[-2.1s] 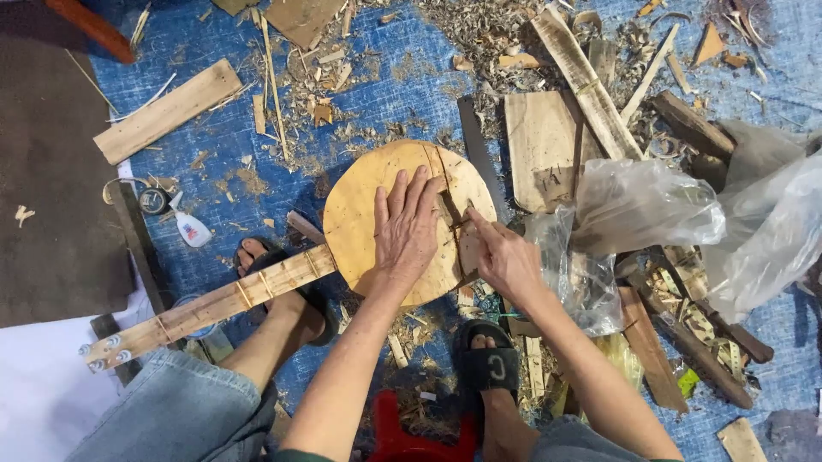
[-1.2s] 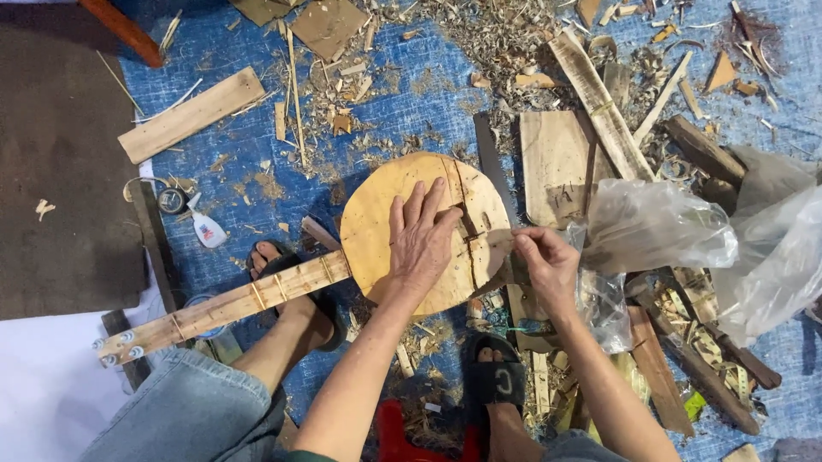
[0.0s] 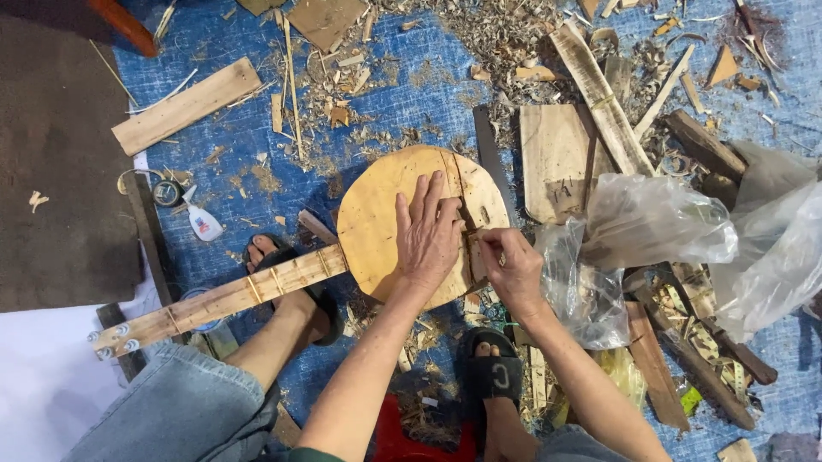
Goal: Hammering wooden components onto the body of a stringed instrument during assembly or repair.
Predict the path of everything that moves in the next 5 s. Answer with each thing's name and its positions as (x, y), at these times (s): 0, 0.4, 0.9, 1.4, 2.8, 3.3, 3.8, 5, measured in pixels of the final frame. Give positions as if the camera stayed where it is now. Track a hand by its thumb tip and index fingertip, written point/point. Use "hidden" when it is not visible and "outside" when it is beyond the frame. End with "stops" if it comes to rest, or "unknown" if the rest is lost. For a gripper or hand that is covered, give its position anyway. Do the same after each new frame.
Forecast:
claw hammer with wooden handle: (672, 336) (672, 336) (672, 336) (672, 336) (672, 336) (645, 342) (718, 368) (541, 275)
left hand: (462, 222)/(457, 207) (465, 222)/(458, 218) (467, 245)/(471, 233) (473, 252)/(472, 237) (479, 248)/(471, 243) (478, 248)/(469, 242) (478, 244)/(471, 244) (484, 246)/(474, 244)
right hand: (482, 240)/(482, 239) (485, 243)/(485, 243) (484, 241)/(479, 241) (482, 246)/(476, 244) (648, 333)/(673, 329) (632, 352)/(643, 339) (681, 366)/(708, 362) (520, 288)/(527, 278)

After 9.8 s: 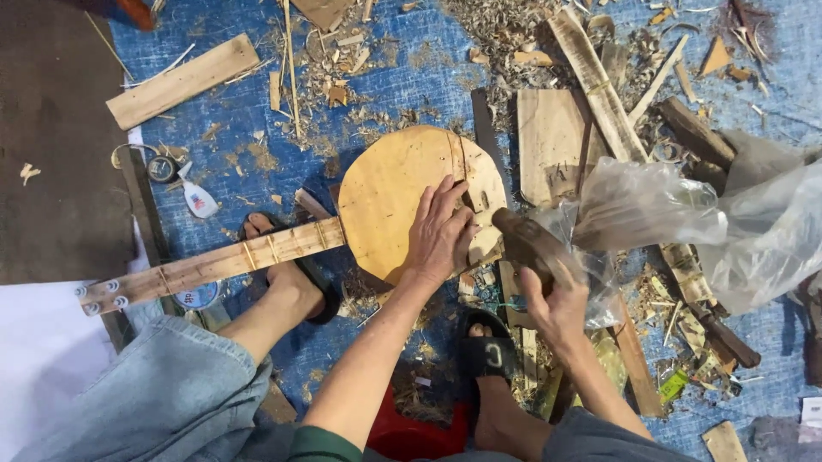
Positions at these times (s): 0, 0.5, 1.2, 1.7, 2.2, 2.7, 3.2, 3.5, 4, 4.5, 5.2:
claw hammer with wooden handle: (541, 255) (552, 263) (546, 265) (544, 258) (524, 250) (546, 251) (537, 256) (548, 253) (523, 250) (530, 257) (566, 272)
left hand: (481, 227)/(470, 221) (467, 228)/(470, 213) (483, 235)/(481, 196) (478, 227)/(482, 195) (475, 225)/(480, 196) (482, 227)/(482, 197) (481, 222)/(479, 197) (487, 223)/(482, 194) (481, 227)/(481, 195) (482, 223)/(478, 196) (482, 249)/(472, 186)
right hand: (525, 267)/(526, 242) (529, 276)/(536, 251) (532, 284)/(530, 267) (525, 272)/(529, 249) (513, 267)/(514, 259) (530, 263)/(532, 240) (518, 275)/(525, 256) (539, 269)/(537, 239) (503, 258)/(502, 242) (517, 272)/(522, 248) (550, 284)/(548, 286)

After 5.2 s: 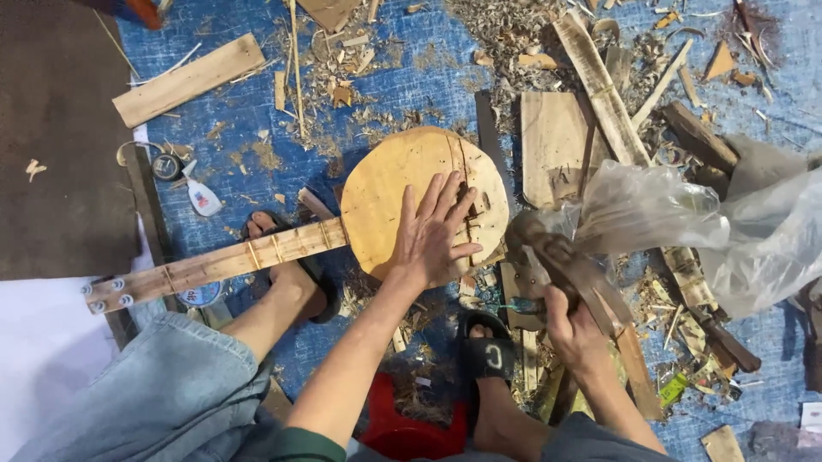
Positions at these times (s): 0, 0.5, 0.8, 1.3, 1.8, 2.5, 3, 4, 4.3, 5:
claw hammer with wooden handle: (568, 275) (562, 267) (561, 252) (550, 270) (540, 264) (563, 259) (568, 259) (531, 273) (529, 262) (560, 255)
left hand: (484, 251)/(475, 188) (488, 245)/(474, 189) (489, 242)/(477, 190) (498, 230)/(474, 179) (470, 237)/(472, 192) (450, 226)/(467, 192) (468, 238)/(472, 194) (457, 219)/(472, 189) (457, 218)/(472, 187) (446, 208)/(448, 172)
right hand: (551, 287)/(549, 288) (530, 267)/(526, 246) (535, 263)/(543, 246) (531, 286)/(538, 288) (523, 283)/(530, 278) (530, 253)/(534, 259) (543, 272)/(548, 271) (527, 265)/(512, 268) (525, 249)/(509, 263) (525, 257)/(527, 222)

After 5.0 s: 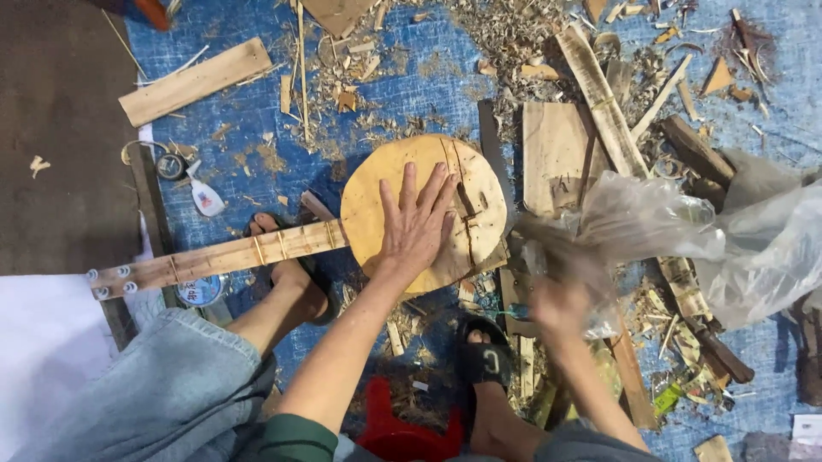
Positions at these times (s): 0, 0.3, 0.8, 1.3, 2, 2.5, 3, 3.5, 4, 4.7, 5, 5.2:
round-bodied wooden stringed instrument: (393, 218) (396, 217) (393, 217) (397, 218) (402, 220) (402, 219) (409, 225) (408, 225) (403, 228) (408, 224) stops
claw hammer with wooden handle: (560, 263) (561, 258) (548, 273) (527, 249) (516, 253) (559, 317) (553, 327) (549, 362) stops
left hand: (447, 214)/(450, 179) (452, 213)/(455, 180) (450, 213)/(458, 179) (453, 214)/(461, 180) (460, 214)/(469, 183) (426, 171)/(386, 137) (414, 158)/(401, 159) (401, 154)/(393, 153) (394, 160)/(390, 161) (379, 171)/(380, 174) stops
right hand: (525, 264)/(527, 230) (536, 277)/(540, 272) (532, 287)/(532, 293) (504, 262)/(512, 254) (496, 269)/(511, 266) (553, 315)/(548, 323) (541, 323)/(549, 321) (494, 268)/(516, 235) (485, 254)/(488, 248) (488, 255)/(489, 254) stops

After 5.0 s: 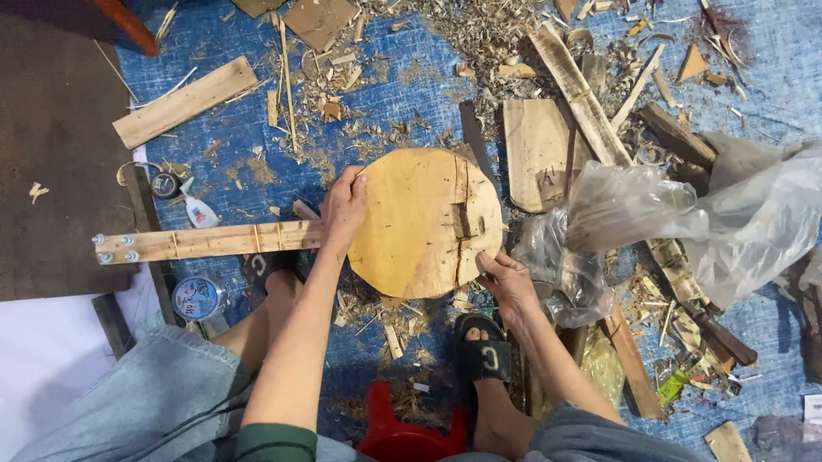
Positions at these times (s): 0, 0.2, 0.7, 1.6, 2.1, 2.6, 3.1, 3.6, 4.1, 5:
round-bodied wooden stringed instrument: (398, 226) (397, 225) (397, 225) (402, 225) (398, 228) (394, 243) (376, 251) (379, 229) (383, 224) (371, 196)
left hand: (362, 174)/(369, 174) (360, 176)/(366, 172) (359, 175)/(365, 172) (371, 171)/(373, 168) (396, 185)/(372, 182) (387, 213)/(373, 191) (352, 245)/(340, 177) (357, 171)/(355, 177) (366, 161)/(359, 172) (364, 211)/(329, 157)
right hand: (480, 253)/(482, 248) (479, 256)/(481, 250) (474, 254)/(476, 246) (474, 252)/(497, 242) (471, 253)/(495, 240) (476, 277)/(486, 248) (464, 296)/(481, 258) (455, 241)/(470, 241) (466, 231)/(470, 234) (465, 213)/(475, 183)

